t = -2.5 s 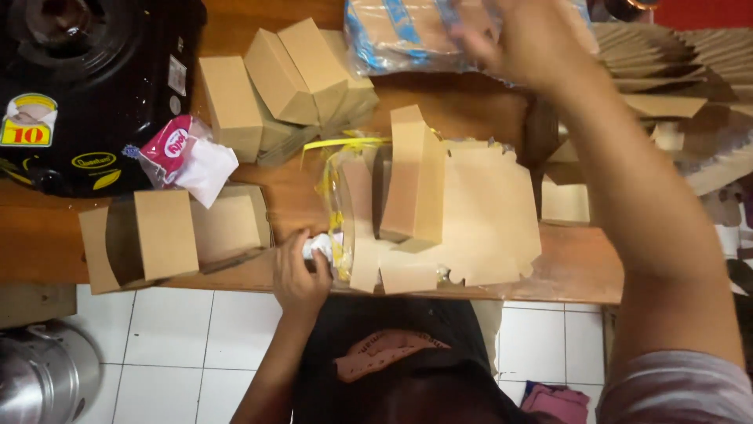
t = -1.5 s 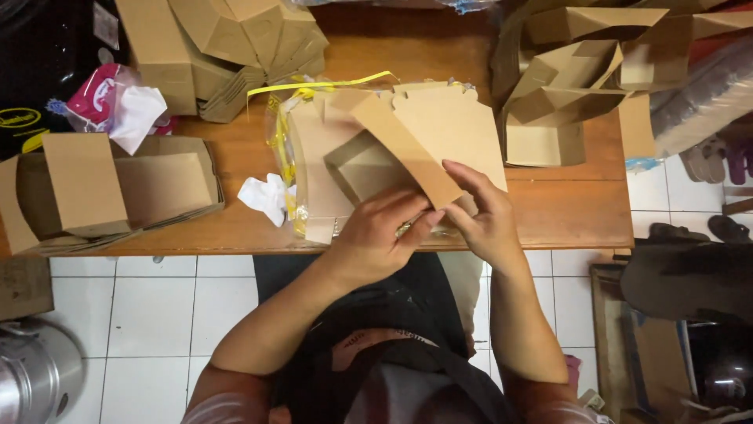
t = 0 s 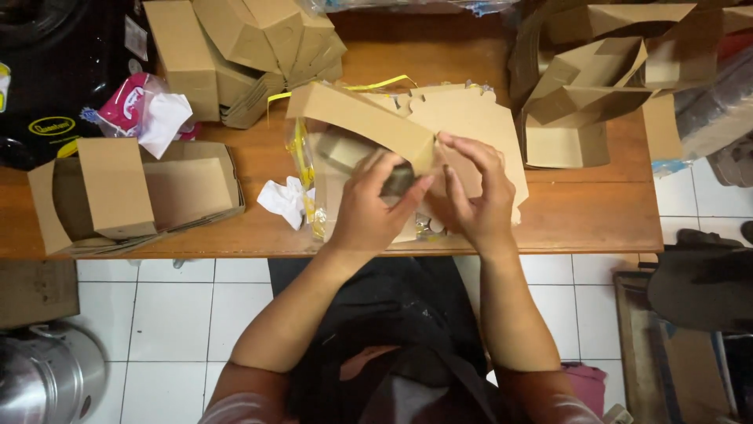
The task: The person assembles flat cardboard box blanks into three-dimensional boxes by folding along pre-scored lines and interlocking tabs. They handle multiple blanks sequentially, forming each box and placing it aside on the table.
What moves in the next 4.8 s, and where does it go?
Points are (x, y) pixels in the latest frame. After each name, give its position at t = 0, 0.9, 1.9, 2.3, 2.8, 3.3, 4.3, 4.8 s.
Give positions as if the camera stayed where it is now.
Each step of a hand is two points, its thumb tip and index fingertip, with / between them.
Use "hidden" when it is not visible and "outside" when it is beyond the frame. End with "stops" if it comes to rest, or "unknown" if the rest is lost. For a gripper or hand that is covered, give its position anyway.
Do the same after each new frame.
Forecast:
brown cardboard box with hinged lid: (367, 144) (366, 143) (441, 144) (375, 165) (369, 133) (360, 109) (354, 112) (441, 115)
left hand: (427, 182)/(412, 164) (419, 177)/(418, 173) (503, 167)/(505, 164) (430, 185)/(429, 177) (424, 135)/(417, 131) (421, 118)/(413, 113) (404, 120)/(408, 104) (390, 123)/(389, 113)
right hand: (444, 164)/(454, 142) (450, 171)/(445, 163) (515, 167)/(520, 165) (448, 179)/(454, 175) (435, 123)/(443, 114) (444, 110)/(451, 102) (416, 111)/(426, 100) (516, 69)/(542, 8)

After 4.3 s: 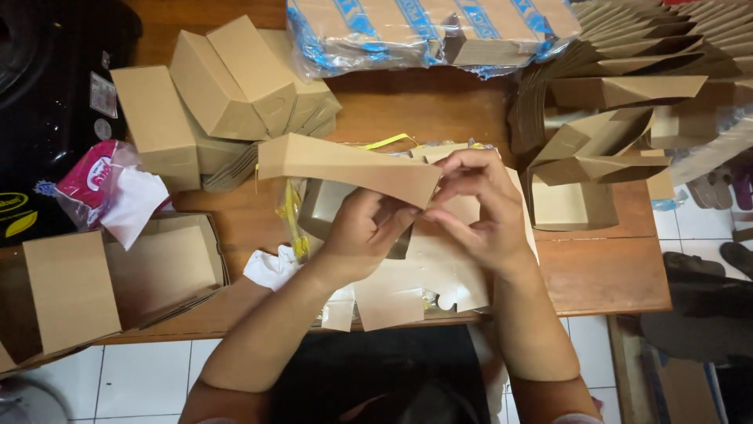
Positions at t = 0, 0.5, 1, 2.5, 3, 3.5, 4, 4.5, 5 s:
brown cardboard box with hinged lid: (353, 188) (447, 200) (451, 201) (440, 186) (438, 182) (447, 175) (441, 184) (441, 186) (408, 191)
left hand: (411, 210)/(415, 191) (401, 229)/(399, 217) (357, 191)/(354, 177) (395, 198)/(400, 178) (402, 209)/(408, 195) (411, 213)/(400, 202) (429, 227)/(410, 174) (407, 209)/(405, 175) (330, 175)/(332, 137)
right hand: (427, 209)/(438, 196) (536, 163)/(571, 114) (542, 177)/(552, 187) (426, 200)/(433, 197) (427, 207)/(437, 199) (438, 205)/(446, 198) (412, 219)/(421, 208) (425, 195)/(435, 190) (349, 306)/(359, 264)

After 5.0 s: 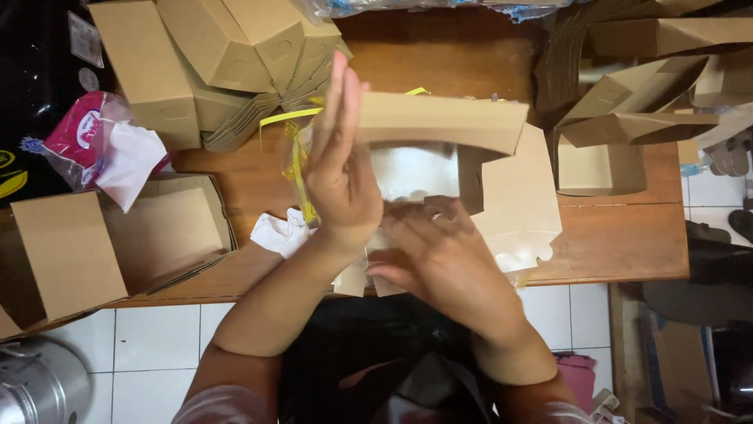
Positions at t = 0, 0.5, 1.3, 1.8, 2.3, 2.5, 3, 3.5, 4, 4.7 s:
brown cardboard box with hinged lid: (435, 147) (485, 97) (452, 111) (460, 131) (473, 180) (472, 186) (478, 193) (479, 214) (476, 226) (474, 230)
left hand: (347, 128)/(353, 82) (432, 154)/(473, 154) (431, 164)/(421, 160) (435, 182)/(447, 193) (409, 169)/(428, 179) (434, 153)/(420, 109) (412, 205)/(388, 129) (404, 248)/(420, 200) (394, 272)/(424, 212) (409, 185)/(394, 145)
right hand: (368, 272)/(377, 228) (466, 197)/(456, 184) (488, 170)/(517, 128) (582, 149)/(588, 118) (552, 182)/(529, 181) (527, 220)/(525, 175) (553, 210)/(562, 159) (519, 249)/(532, 216) (515, 294)/(511, 209) (560, 189)/(546, 145)

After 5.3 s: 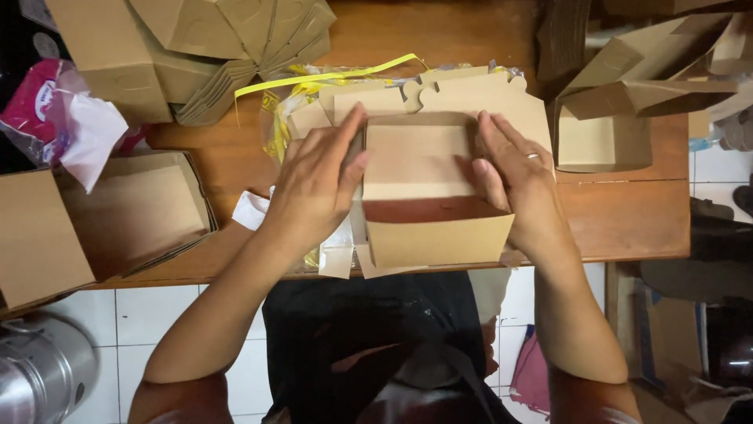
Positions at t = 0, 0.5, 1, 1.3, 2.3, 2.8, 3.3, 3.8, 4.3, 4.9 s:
brown cardboard box with hinged lid: (433, 194) (430, 196) (428, 197) (432, 193) (436, 190) (466, 212) (459, 224) (464, 204) (614, 154) (697, 127)
left hand: (360, 158)/(359, 107) (383, 174)/(391, 127) (391, 170)/(380, 117) (393, 163)/(387, 113) (382, 166)/(376, 118) (414, 200)/(438, 199) (404, 206)/(387, 196) (394, 229)/(393, 211) (496, 193)/(486, 164) (660, 102)/(623, 101)
right hand: (478, 165)/(485, 117) (463, 166)/(454, 128) (461, 163)/(465, 120) (446, 154)/(448, 117) (466, 155)/(471, 107) (504, 192)/(501, 160) (499, 190)/(518, 181) (506, 198)/(481, 195) (600, 162)/(682, 128) (727, 162)/outside

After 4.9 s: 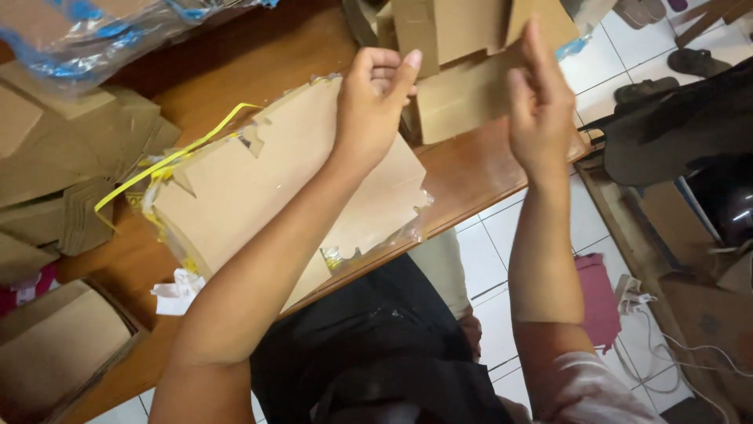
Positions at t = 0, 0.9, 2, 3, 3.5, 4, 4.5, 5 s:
brown cardboard box with hinged lid: (471, 59) (439, 73) stops
flat die-cut cardboard blank: (294, 188) (294, 188) (294, 188) (294, 188) (288, 191) (280, 203) (273, 202) (284, 197)
left hand: (416, 58)/(403, 67) (396, 88)/(376, 84) (432, 131)/(404, 129) (307, 227)/(296, 186) (258, 269)/(222, 226) (276, 324)/(265, 290) (263, 289)/(264, 285) (248, 282)/(237, 256)
right hand: (518, 73)/(533, 26) (483, 80)/(475, 63) (494, 78)/(489, 55) (480, 89)/(486, 93) (281, 295)/(251, 263) (280, 300)/(278, 280) (263, 285)/(248, 283) (281, 265)/(261, 190)

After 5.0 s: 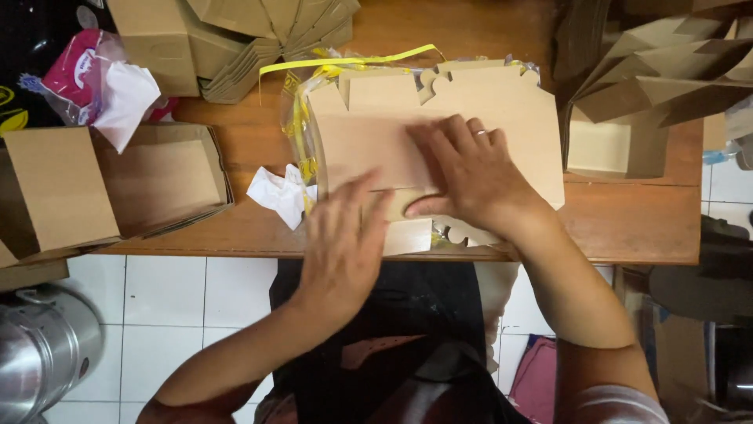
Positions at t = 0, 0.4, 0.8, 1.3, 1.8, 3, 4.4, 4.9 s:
left hand: (382, 218)/(391, 189) (393, 254)/(385, 217) (400, 218)/(384, 211) (404, 208)/(388, 197) (406, 206)/(388, 193) (412, 194)/(383, 118) (324, 142)/(329, 91) (342, 121)/(335, 82)
right hand: (405, 217)/(419, 138) (405, 221)/(416, 118) (409, 201)/(420, 118) (391, 114)/(398, 73) (418, 98)/(407, 111) (391, 196)/(394, 124) (364, 216)/(356, 128) (366, 219)/(353, 128)

